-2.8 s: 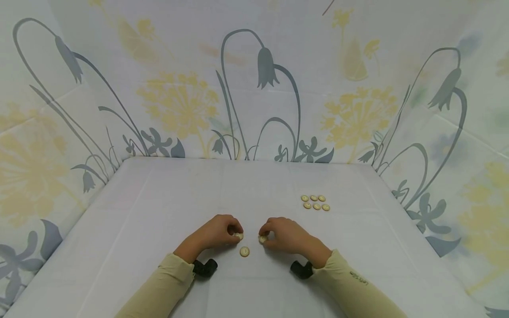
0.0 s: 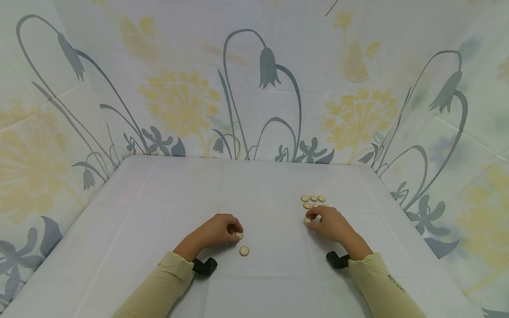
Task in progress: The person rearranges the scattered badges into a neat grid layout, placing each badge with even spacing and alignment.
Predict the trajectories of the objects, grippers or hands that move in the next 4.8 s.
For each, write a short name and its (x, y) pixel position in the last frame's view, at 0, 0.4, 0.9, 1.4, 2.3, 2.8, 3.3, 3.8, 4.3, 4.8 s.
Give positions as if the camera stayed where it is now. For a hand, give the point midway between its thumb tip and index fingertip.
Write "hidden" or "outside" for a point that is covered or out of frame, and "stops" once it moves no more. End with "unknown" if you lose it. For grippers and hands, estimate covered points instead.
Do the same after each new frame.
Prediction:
round cream badge: (308, 220) (312, 220) (318, 217) (324, 215) (327, 215) stops
right hand: (308, 220) (313, 219) (318, 217) (325, 214) (328, 215) (329, 216) (327, 214) (317, 215) (302, 217) (289, 220)

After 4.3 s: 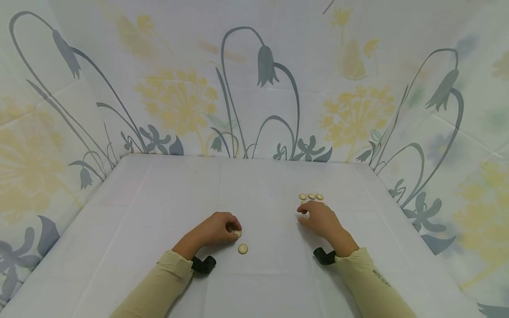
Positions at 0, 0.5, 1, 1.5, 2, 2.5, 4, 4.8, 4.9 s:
right hand: (300, 215) (288, 218) (276, 223) (266, 228) (257, 234) (248, 239) (243, 249) (248, 246) (249, 245)

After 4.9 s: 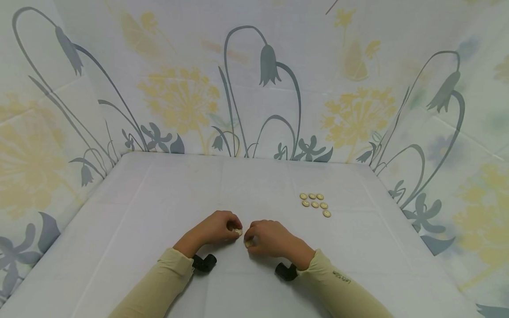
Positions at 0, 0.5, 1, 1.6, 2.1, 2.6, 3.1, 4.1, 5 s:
round cream badge: (249, 244) (256, 239) (264, 234) (276, 226) (287, 220) (297, 216) (306, 212) (316, 211) (318, 212)
right hand: (250, 244) (258, 240) (264, 235) (277, 227) (287, 220) (296, 216) (306, 211) (317, 211) (318, 212)

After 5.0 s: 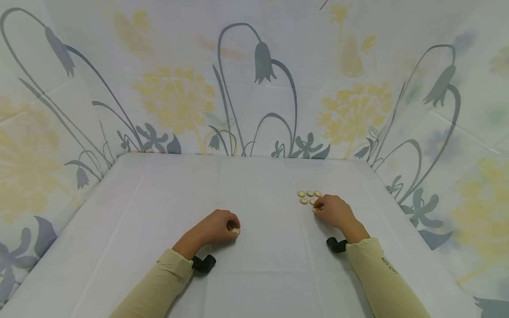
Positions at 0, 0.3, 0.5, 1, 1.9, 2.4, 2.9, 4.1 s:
round cream badge: (235, 231) (236, 230) (237, 229) (250, 227) (272, 218) (288, 214) (297, 212) (307, 210)
left hand: (240, 232) (240, 231) (242, 231) (254, 227) (276, 219) (291, 216) (300, 213) (308, 211)

